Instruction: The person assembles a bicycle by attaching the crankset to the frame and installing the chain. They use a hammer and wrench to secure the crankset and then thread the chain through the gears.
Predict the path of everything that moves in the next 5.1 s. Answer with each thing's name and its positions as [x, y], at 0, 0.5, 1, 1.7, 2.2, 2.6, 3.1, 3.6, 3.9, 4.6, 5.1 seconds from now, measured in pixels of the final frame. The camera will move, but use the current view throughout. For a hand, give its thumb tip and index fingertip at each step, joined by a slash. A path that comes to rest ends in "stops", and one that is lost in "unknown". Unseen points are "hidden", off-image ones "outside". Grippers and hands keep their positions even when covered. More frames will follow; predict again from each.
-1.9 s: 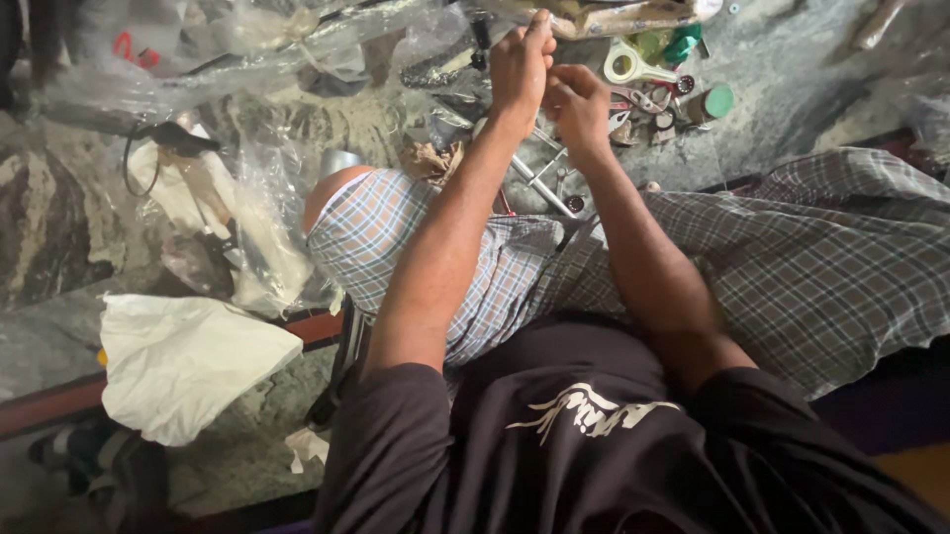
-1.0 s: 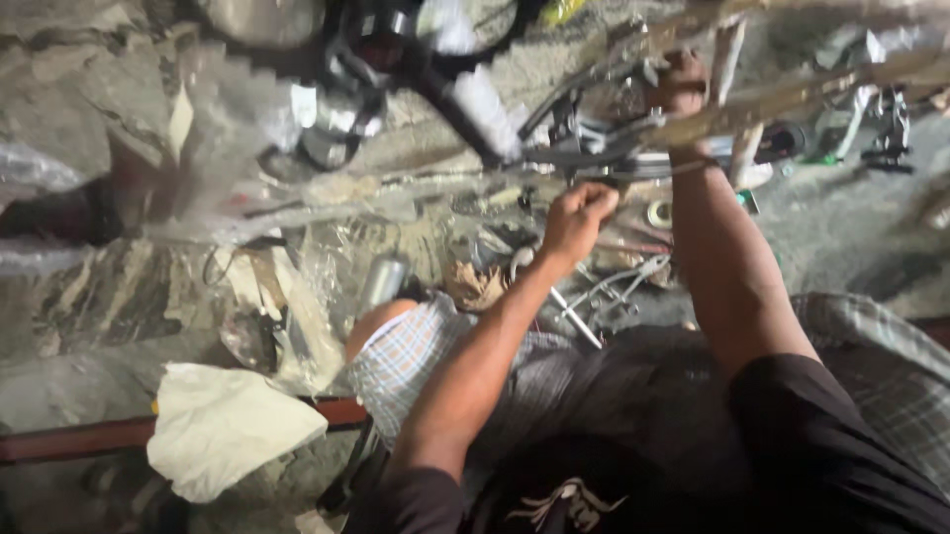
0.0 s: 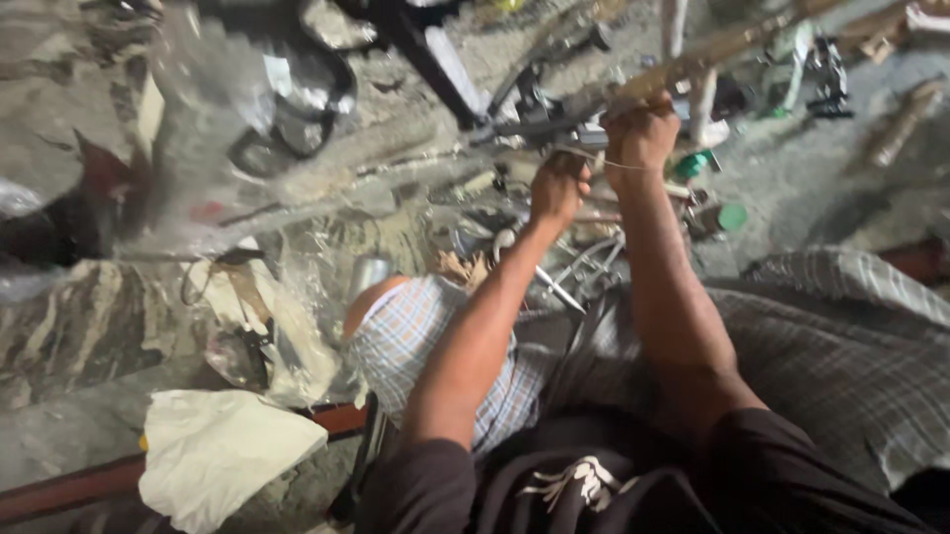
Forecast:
black bicycle chain: hidden [584, 220] [605, 246] [570, 297] [569, 241] [576, 261] [556, 234] [576, 232] [573, 244] [514, 233] [492, 232]
small clear plastic bag: hidden [587, 240] [576, 250] [565, 306] [564, 263] [554, 255] [541, 250] [633, 219] [867, 240] [802, 244] [802, 244]
left hand: [582, 155]/[588, 163] [570, 230]/[565, 193] [551, 230]/[547, 206] [562, 240]/[535, 240] [592, 287]/[567, 287] [510, 203]/[525, 219] [494, 206]/[529, 181] [541, 218]/[550, 201] [523, 221]/[558, 199] [442, 244]/[477, 195] [414, 252]/[443, 200]
right hand: [626, 92]/[630, 88] [651, 226]/[642, 222] [613, 260]/[598, 226] [580, 287]/[547, 262] [586, 228]/[564, 214] [597, 225]/[563, 218] [552, 275]/[549, 230] [727, 224]/[701, 215] [868, 219]/[829, 222] [561, 257]/[549, 214] [542, 261]/[527, 233]

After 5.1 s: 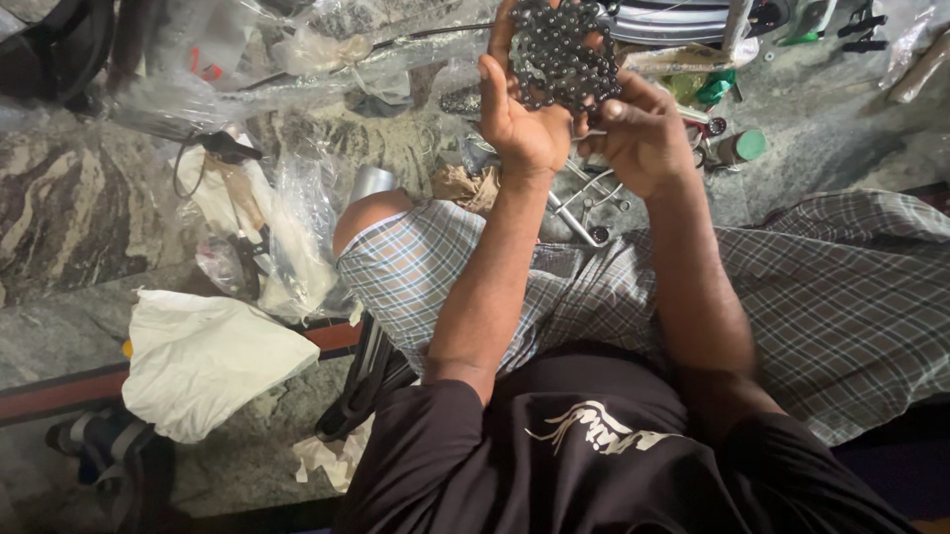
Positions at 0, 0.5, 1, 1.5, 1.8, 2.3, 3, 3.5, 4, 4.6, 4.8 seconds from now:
black bicycle chain: [564, 56] [634, 34] [640, 29] [600, 38] [571, 100] [525, 74] [595, 107] [665, 55] [609, 41] [591, 72] [588, 74]
left hand: [476, 63]/[517, 5] [587, 58]/[587, 22] outside outside [566, 15]/[577, 16] outside [530, 9]/[553, 10] outside outside outside [506, 11]/outside
right hand: [612, 102]/[597, 72] [676, 9]/outside outside [727, 47]/[726, 24] [607, 103]/[599, 54] [667, 98]/[671, 69] [766, 9]/[759, 30] outside/[691, 2] [575, 95]/[576, 81] [619, 72]/[610, 76] [627, 61]/[621, 71]

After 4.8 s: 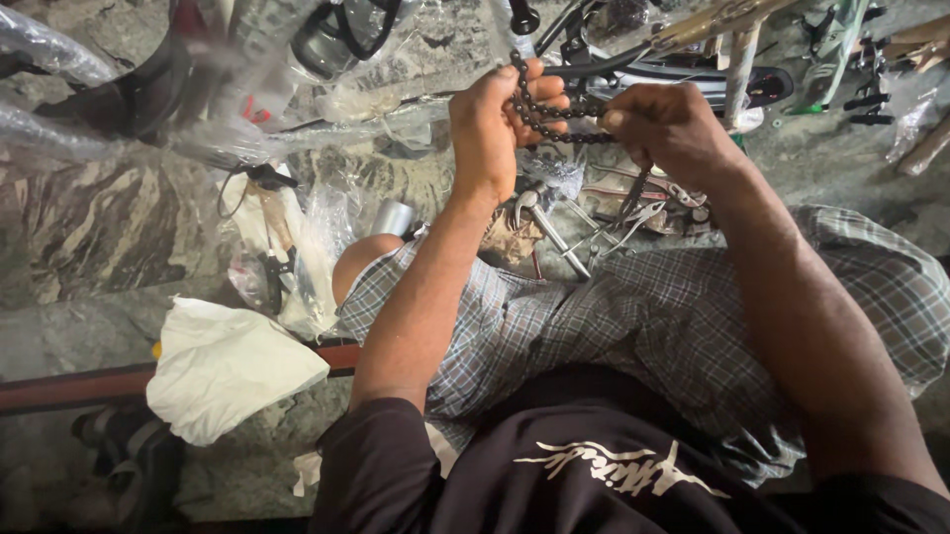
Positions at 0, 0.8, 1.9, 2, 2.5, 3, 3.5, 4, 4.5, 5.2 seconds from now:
black bicycle chain: [576, 128] [524, 98] [547, 135] [573, 148] [609, 145] [570, 118] [538, 82] [581, 118] [558, 108] [534, 86]
left hand: [505, 74]/[538, 66] [264, 53]/[298, 52] [376, 96]/[377, 110] [414, 124]/[408, 127] [515, 164]/[514, 153] [536, 68]/[548, 100] [391, 36]/[428, 48] [542, 111]/[527, 125] [514, 64]/[533, 80] [403, 43]/[420, 68]
right hand: [610, 118]/[607, 127] [718, 84]/[731, 71] [754, 16]/[762, 32] [759, 1]/[761, 26] [691, 31]/[680, 33] [600, 97]/[600, 83] [641, 74]/[643, 52] [633, 58]/[632, 54] [581, 98]/[583, 77] [610, 76]/[613, 55]

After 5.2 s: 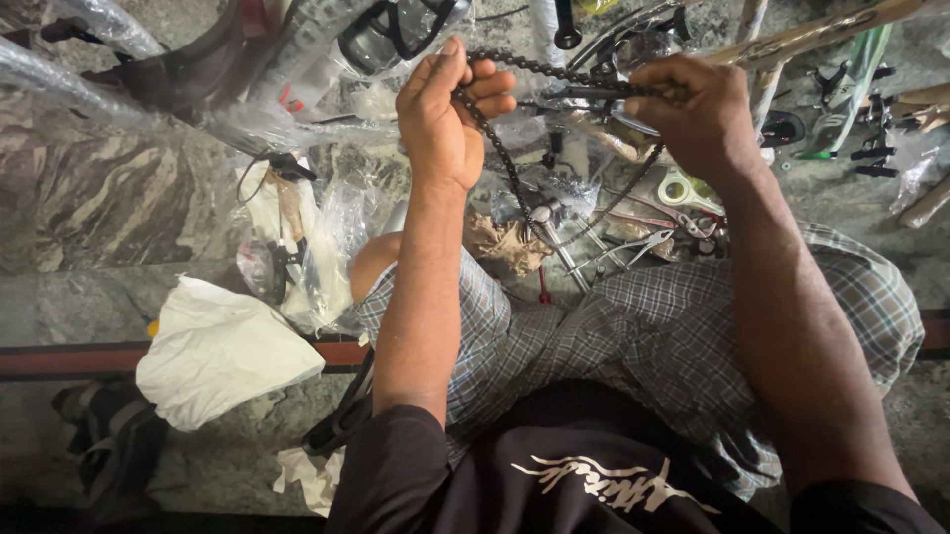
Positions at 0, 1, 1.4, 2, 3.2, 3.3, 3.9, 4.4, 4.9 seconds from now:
black bicycle chain: [564, 101] [575, 132] [557, 93] [573, 86] [512, 94] [512, 94] [566, 137] [608, 150] [544, 97]
left hand: [447, 47]/[459, 73] [558, 88]/[564, 101] [455, 45]/[468, 59] [464, 50]/[495, 65] [295, 52]/[323, 69] [305, 49]/[331, 68] [472, 80]/[471, 89] [596, 115]/[602, 118] [419, 44]/[432, 68]
right hand: [636, 100]/[640, 80] [597, 107]/[599, 95] [621, 96]/[626, 77] [652, 65]/[653, 60] [670, 92]/[674, 74] [673, 89]/[677, 73] [706, 61]/[708, 53] [618, 110]/[620, 99] [639, 111]/[646, 95]

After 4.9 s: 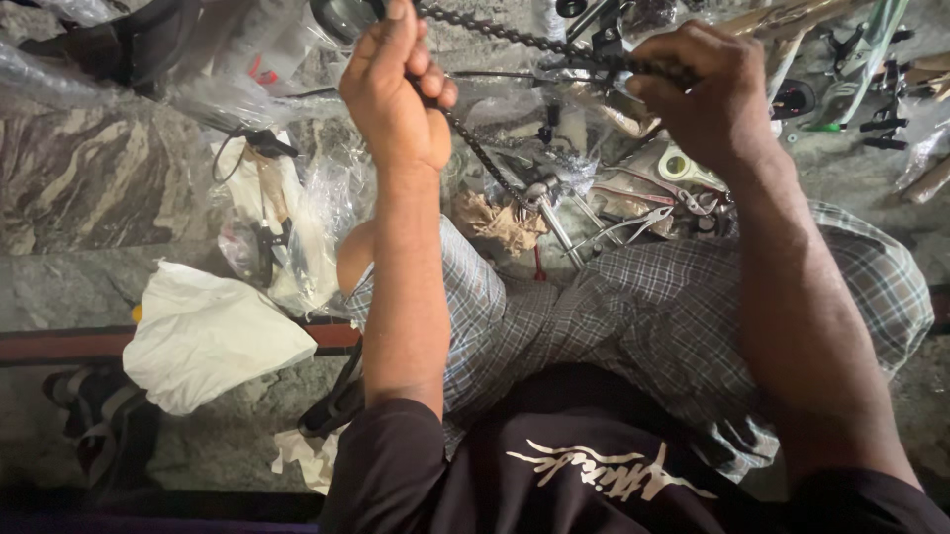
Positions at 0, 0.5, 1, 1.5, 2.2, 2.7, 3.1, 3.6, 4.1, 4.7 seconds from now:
black bicycle chain: [534, 67] [531, 66] [589, 108] [569, 87] [521, 67] [517, 83] [552, 119] [618, 119] [633, 60] [559, 74]
left hand: [395, 8]/[411, 36] [399, 17]/[414, 39] [589, 118]/[584, 77] [526, 50]/[528, 62] [387, 14]/[392, 45] [340, 16]/[351, 47] [454, 45]/[444, 49] [546, 125]/[540, 118] [636, 92]/[642, 87] [462, 32]/[499, 58]
right hand: [636, 82]/[643, 64] [644, 78]/[652, 64] [598, 101]/[604, 89] [603, 84]/[611, 67] [616, 80]/[625, 64] [649, 78]/[659, 64] [727, 33]/[705, 45] [745, 55]/[734, 35] [675, 54]/[665, 39] [621, 99]/[615, 89]

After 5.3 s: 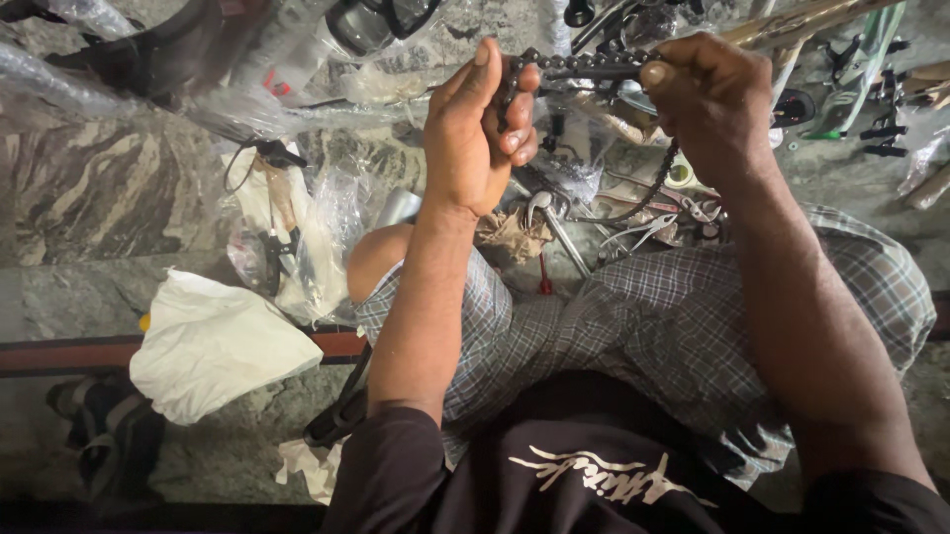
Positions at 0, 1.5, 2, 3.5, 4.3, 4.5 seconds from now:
black bicycle chain: [579, 86] [598, 48] [596, 46] [567, 49] [586, 80] [544, 38]
left hand: [484, 57]/[522, 83] [469, 3]/[544, 30] [486, 13]/[553, 38] [453, 0]/[474, 29] [519, 27]/[535, 54] outside/[451, 13]
right hand: [651, 71]/[651, 66] [680, 40]/[682, 30] [692, 32]/[687, 28] [654, 57]/[662, 40] [600, 74]/[613, 52] [631, 52]/[644, 34]

